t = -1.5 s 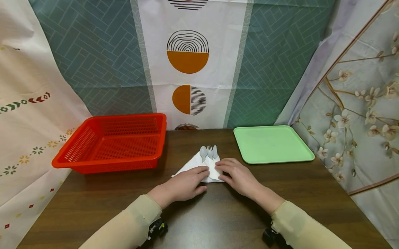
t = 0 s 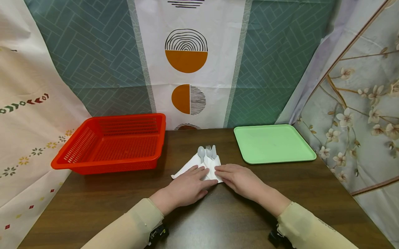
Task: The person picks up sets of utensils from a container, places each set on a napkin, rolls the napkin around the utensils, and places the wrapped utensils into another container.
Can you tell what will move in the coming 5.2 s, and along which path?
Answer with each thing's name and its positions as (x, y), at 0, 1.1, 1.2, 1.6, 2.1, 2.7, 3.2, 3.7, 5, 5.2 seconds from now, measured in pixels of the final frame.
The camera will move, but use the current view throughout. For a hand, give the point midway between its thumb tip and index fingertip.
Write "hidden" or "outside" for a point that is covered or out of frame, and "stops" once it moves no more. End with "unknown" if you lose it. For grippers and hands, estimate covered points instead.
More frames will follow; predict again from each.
left hand: (210, 188) (193, 177) (189, 174) (179, 174) (180, 177) (183, 179) (187, 180) (197, 174) (209, 170) (209, 172)
right hand: (217, 177) (211, 186) (210, 186) (208, 187) (208, 188) (207, 190) (206, 190) (206, 190) (212, 193) (212, 193)

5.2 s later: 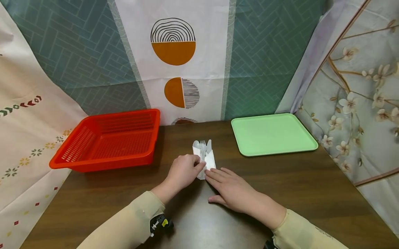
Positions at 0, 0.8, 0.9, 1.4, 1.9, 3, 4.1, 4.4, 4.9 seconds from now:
left hand: (202, 167) (206, 167) (205, 169) (204, 176) (204, 179) (201, 183) (201, 180) (201, 178) (193, 167)
right hand: (205, 189) (209, 189) (209, 189) (211, 185) (212, 172) (217, 174) (214, 174) (214, 177) (213, 178)

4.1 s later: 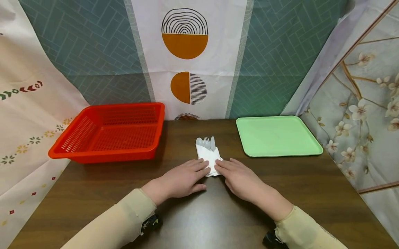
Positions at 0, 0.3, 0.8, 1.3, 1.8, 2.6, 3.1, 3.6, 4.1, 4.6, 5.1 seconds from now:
left hand: (206, 179) (205, 176) (198, 165) (197, 168) (199, 169) (199, 170) (199, 170) (200, 169) (201, 169) (207, 167) (211, 166)

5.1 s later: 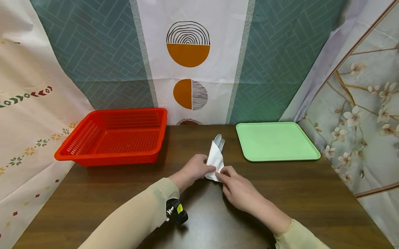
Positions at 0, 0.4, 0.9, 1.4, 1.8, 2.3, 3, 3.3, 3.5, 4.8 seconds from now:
white napkin with plastic utensils: (215, 158) (214, 149) (209, 142) (206, 138) (204, 137) (202, 135) (199, 137) stops
left hand: (212, 169) (212, 158) (206, 151) (204, 148) (204, 149) (202, 145) (201, 146) (203, 148) stops
right hand: (219, 181) (216, 171) (217, 152) (215, 152) (214, 149) (215, 148) (212, 151) (210, 151) (211, 150) (214, 146)

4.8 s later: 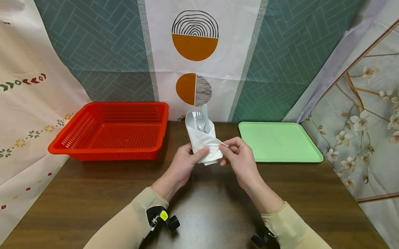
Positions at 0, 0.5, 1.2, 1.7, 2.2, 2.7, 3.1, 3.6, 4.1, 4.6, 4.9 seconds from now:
white napkin with plastic utensils: (203, 137) (202, 137) (200, 135) (199, 135) (199, 135) (199, 136) (199, 136) (198, 135) (188, 129) (180, 124) (172, 120)
left hand: (207, 148) (208, 148) (206, 145) (206, 145) (204, 143) (203, 141) (203, 142) (199, 140) (189, 134) (181, 130) (172, 126)
right hand: (219, 146) (220, 143) (213, 149) (212, 146) (208, 149) (208, 150) (209, 151) (206, 152) (199, 153) (193, 151) (188, 148)

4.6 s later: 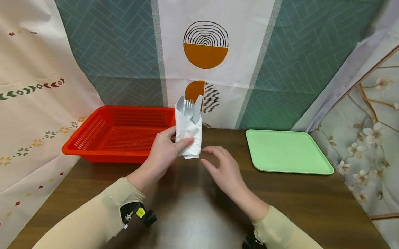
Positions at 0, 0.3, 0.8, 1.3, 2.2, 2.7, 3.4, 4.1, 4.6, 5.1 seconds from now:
white napkin with plastic utensils: (188, 129) (180, 125) (166, 120) (158, 120) (148, 126) (149, 132) (154, 136) (154, 138) stops
left hand: (189, 135) (181, 131) (166, 126) (156, 125) (144, 130) (145, 137) (149, 144) stops
right hand: (200, 156) (196, 153) (179, 156) (168, 161) (161, 168) stops

